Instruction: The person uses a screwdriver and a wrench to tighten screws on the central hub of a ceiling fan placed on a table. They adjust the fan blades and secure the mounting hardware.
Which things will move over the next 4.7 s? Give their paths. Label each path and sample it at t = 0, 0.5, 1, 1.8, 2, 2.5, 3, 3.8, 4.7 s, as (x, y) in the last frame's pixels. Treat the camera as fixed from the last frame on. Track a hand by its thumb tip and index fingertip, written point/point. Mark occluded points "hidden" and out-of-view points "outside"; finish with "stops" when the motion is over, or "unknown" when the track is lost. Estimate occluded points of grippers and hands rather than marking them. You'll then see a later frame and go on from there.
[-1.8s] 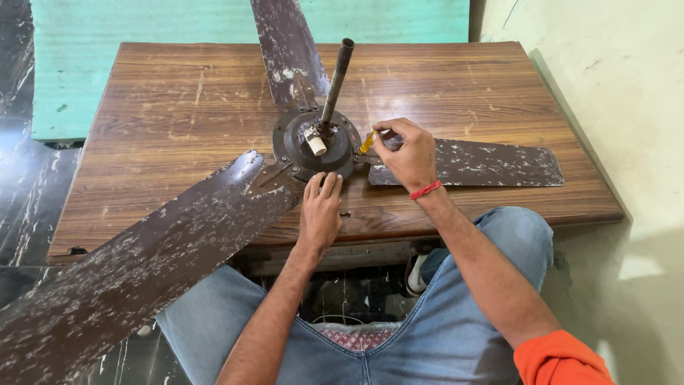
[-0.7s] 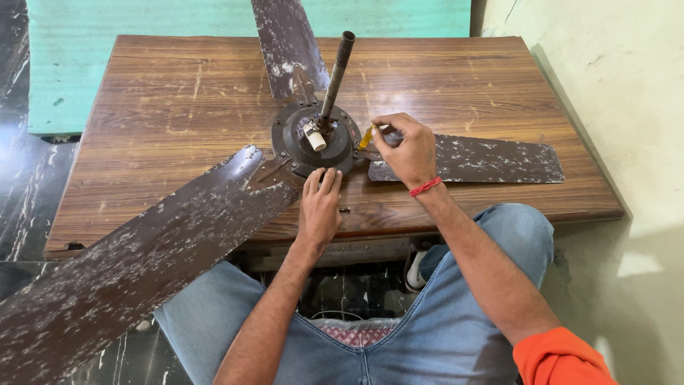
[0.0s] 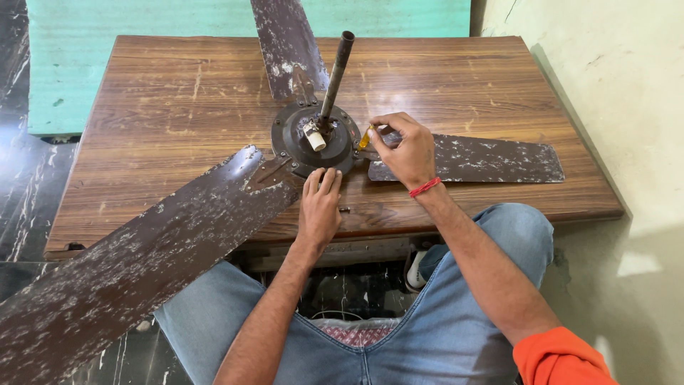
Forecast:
yellow-handled screwdriver: (364, 140) (365, 138) (365, 137) (363, 139) (364, 138) (364, 138) (364, 138) (368, 136) (372, 167)
right hand: (371, 131)/(371, 123) (371, 131)/(371, 121) (374, 131)/(372, 121) (367, 132)/(368, 123) (371, 132)/(370, 121) (371, 131)/(370, 120) (371, 131)/(369, 121) (376, 123)/(376, 114) (365, 174)/(367, 160)

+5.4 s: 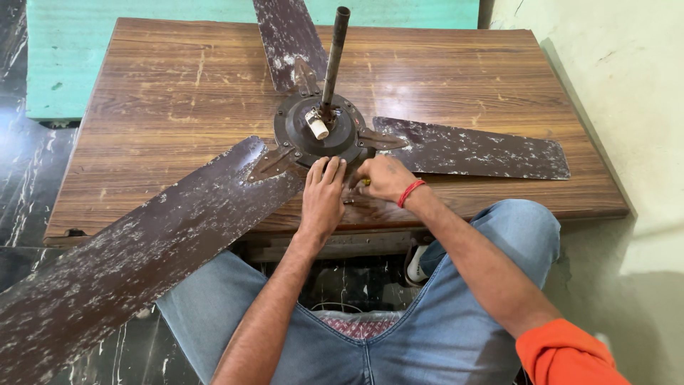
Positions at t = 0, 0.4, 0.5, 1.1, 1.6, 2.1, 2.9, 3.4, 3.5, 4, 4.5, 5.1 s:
yellow-handled screwdriver: (366, 182) (362, 183) (364, 182) (380, 161) (394, 141) (392, 112) (365, 33) (376, 48) (375, 48) (360, 46) (354, 67) (392, 129)
worn brown fan blade: (470, 150) (470, 150) (470, 150) (492, 135) (497, 153) stops
left hand: (336, 188)/(341, 160) (334, 189)/(341, 159) (335, 189)/(341, 159) (337, 186)/(339, 157) (339, 183)/(339, 155) (340, 188)/(341, 164) (335, 189)/(335, 166) (319, 178)/(309, 159) (315, 173)/(302, 155) (315, 170)/(282, 145) (309, 170)/(293, 125) (305, 169)/(311, 120)
right hand: (360, 190)/(353, 182) (361, 194)/(350, 185) (364, 192)/(352, 184) (399, 151)/(392, 143) (375, 142)/(378, 132) (372, 113)/(371, 85) (339, 28)/(337, 19) (339, 41)/(348, 28) (337, 43)/(348, 31) (314, 49)/(335, 43) (312, 61)/(330, 58) (387, 107)/(371, 98)

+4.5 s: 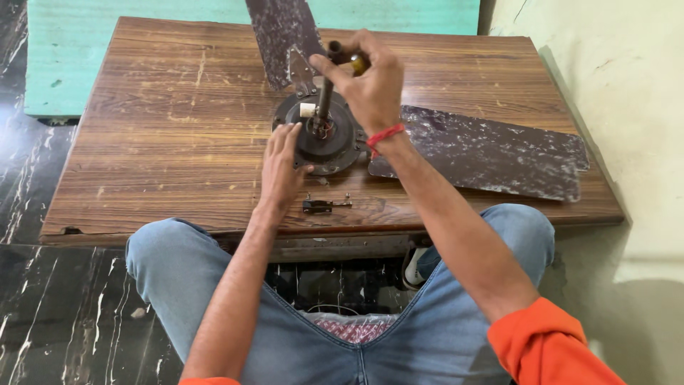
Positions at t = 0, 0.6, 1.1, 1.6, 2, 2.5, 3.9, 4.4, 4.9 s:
yellow-handled screwdriver: (358, 64) (393, 127) (379, 126) (380, 124) (376, 126) stops
left hand: (309, 167)/(295, 122) (306, 166)/(313, 117) (302, 163)/(314, 118) (322, 158)/(324, 128) (324, 165)/(321, 134) stops
right hand: (317, 56)/(335, 55) (388, 106)/(373, 97) (379, 121)/(384, 111) (378, 123)/(376, 107) (378, 126)/(371, 106) (369, 127)/(364, 110) (372, 128)/(365, 116) (374, 127)/(377, 115) (379, 128)/(372, 115)

